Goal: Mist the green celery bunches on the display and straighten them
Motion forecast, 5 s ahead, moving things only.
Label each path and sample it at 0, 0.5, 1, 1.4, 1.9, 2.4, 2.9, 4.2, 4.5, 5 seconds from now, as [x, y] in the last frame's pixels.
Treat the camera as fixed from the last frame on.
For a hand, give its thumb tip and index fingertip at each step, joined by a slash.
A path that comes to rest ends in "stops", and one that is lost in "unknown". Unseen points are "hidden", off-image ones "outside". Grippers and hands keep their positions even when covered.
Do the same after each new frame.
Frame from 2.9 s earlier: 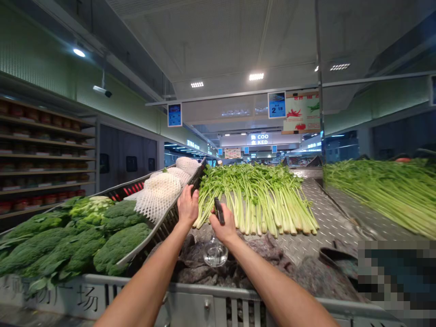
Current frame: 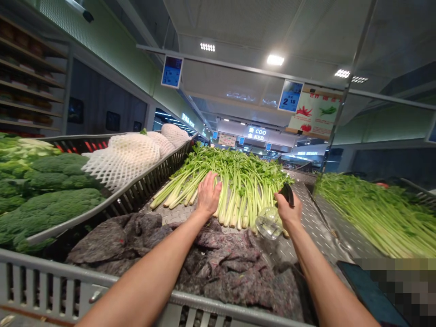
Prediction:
clear spray bottle with black nozzle: [274, 216] [281, 214] [297, 223] [296, 222] [292, 226] [286, 230] [282, 233] [281, 233] [285, 229] [284, 230]
right hand: [278, 194]/[277, 193] [286, 194]/[286, 191] [302, 202]/[303, 198] [303, 202]/[305, 199] [299, 202]/[300, 202] [289, 204]/[287, 202] [282, 206]/[280, 203] [286, 205]/[286, 202] [291, 204]/[291, 201] [290, 204]/[289, 203]

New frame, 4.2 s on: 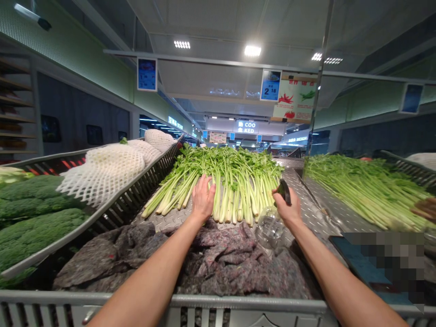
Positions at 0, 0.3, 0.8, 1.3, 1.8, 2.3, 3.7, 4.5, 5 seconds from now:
clear spray bottle with black nozzle: [274, 220] [277, 216] [276, 217] [276, 221] [276, 225] [277, 219] [269, 212] [255, 208] [244, 209]
left hand: [213, 185]/[212, 179] [214, 185]/[213, 179] [213, 184]/[212, 179] [212, 184]/[212, 179] [214, 185]/[215, 182] [214, 184]/[215, 182] [210, 183]/[210, 177] [195, 176]/[196, 170] [195, 175]/[195, 169]
right hand: [275, 193]/[275, 190] [279, 191]/[279, 188] [278, 191]/[278, 190] [277, 192]/[278, 191] [270, 197]/[269, 194] [276, 194]/[275, 189] [269, 189]/[267, 187] [255, 182]/[254, 180] [243, 182]/[243, 181]

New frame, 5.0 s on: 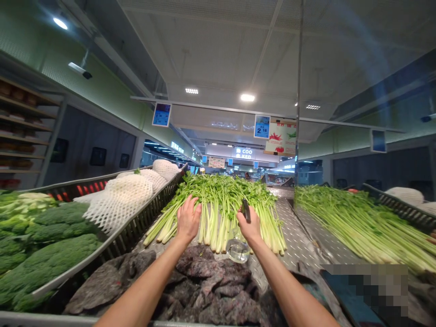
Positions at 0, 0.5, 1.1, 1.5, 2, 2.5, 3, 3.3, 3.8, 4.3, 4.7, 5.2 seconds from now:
clear spray bottle with black nozzle: [240, 238] [227, 233] [215, 235] [201, 234] [173, 228] [178, 227] [179, 230] [175, 232] [176, 231] [184, 232] [186, 228] [184, 234]
left hand: [199, 205]/[199, 199] [195, 199]/[195, 194] [223, 233]/[224, 207] [211, 218]/[208, 208] [184, 212]/[183, 207] [189, 212]/[189, 207] [188, 215]/[188, 207] [185, 217]/[186, 210] [191, 215]/[190, 206] [194, 220]/[195, 211] [198, 214]/[197, 206] [195, 219]/[195, 210]
right hand: [239, 213]/[239, 212] [227, 206]/[226, 207] [212, 207]/[213, 207] [207, 217]/[215, 200] [263, 237]/[265, 229] [264, 238]/[265, 231] [259, 240]/[259, 232] [258, 241]/[258, 234] [259, 242]/[258, 237] [256, 241]/[255, 237] stops

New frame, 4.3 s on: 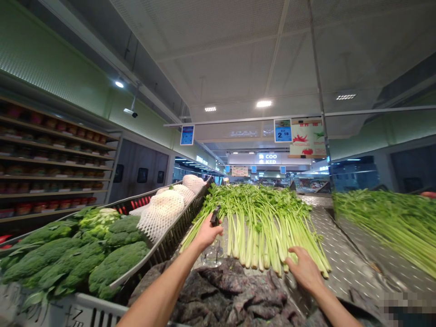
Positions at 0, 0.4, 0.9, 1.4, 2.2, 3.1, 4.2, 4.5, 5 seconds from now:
clear spray bottle with black nozzle: [213, 242] [214, 238] [213, 244] [205, 244] [186, 252] [187, 249] [183, 252] [195, 245] [203, 247]
left hand: [221, 231]/[221, 221] [224, 225]/[223, 216] [222, 229]/[221, 221] [215, 229]/[213, 220] [195, 236]/[194, 226] [196, 231]/[196, 224] [195, 234]/[198, 225] [206, 223]/[205, 215] [209, 229]/[208, 222]
right hand: [289, 256]/[288, 251] [290, 256]/[288, 252] [287, 259]/[286, 253] [289, 259]/[290, 257] [262, 234]/[263, 229] [264, 241]/[263, 237] [270, 252]/[268, 246] [270, 249]/[268, 244] [268, 232]/[270, 221]

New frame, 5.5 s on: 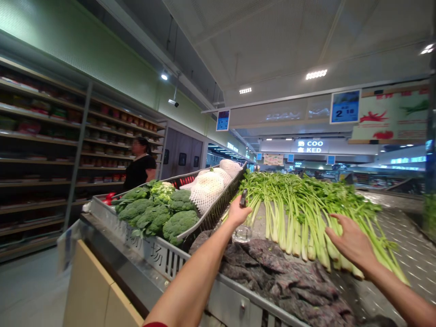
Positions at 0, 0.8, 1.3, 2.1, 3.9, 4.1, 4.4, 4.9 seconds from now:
clear spray bottle with black nozzle: [242, 224] [246, 222] [249, 227] [252, 226] [286, 238] [288, 237] [297, 240] [304, 247]
left hand: [250, 210]/[249, 204] [254, 205]/[252, 197] [257, 211]/[255, 205] [258, 212]/[259, 205] [294, 221]/[294, 212] [294, 221]/[294, 212] [306, 223]/[305, 212] [314, 230]/[309, 216]
right hand: [331, 227]/[331, 216] [330, 237]/[329, 228] [332, 237]/[330, 227] [337, 238]/[342, 229] [343, 249]/[344, 235] [343, 248]/[343, 235] [342, 248]/[343, 236] [315, 244]/[313, 226]

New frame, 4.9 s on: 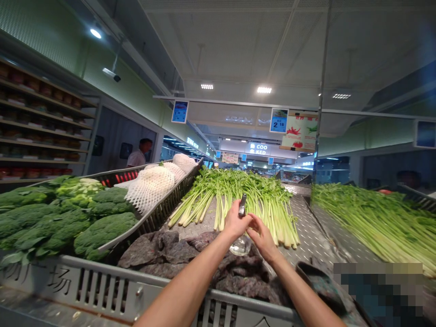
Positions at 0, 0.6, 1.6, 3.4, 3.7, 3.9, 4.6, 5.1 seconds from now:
clear spray bottle with black nozzle: [240, 233] [253, 242] [278, 234] hidden [287, 243] [287, 247] stops
left hand: [249, 217]/[246, 206] [268, 227]/[255, 202] [228, 203]/[223, 195] [225, 224]/[219, 212] [222, 221]/[216, 211] stops
right hand: [248, 229]/[248, 214] [251, 217]/[250, 215] [280, 213]/[279, 206] unknown

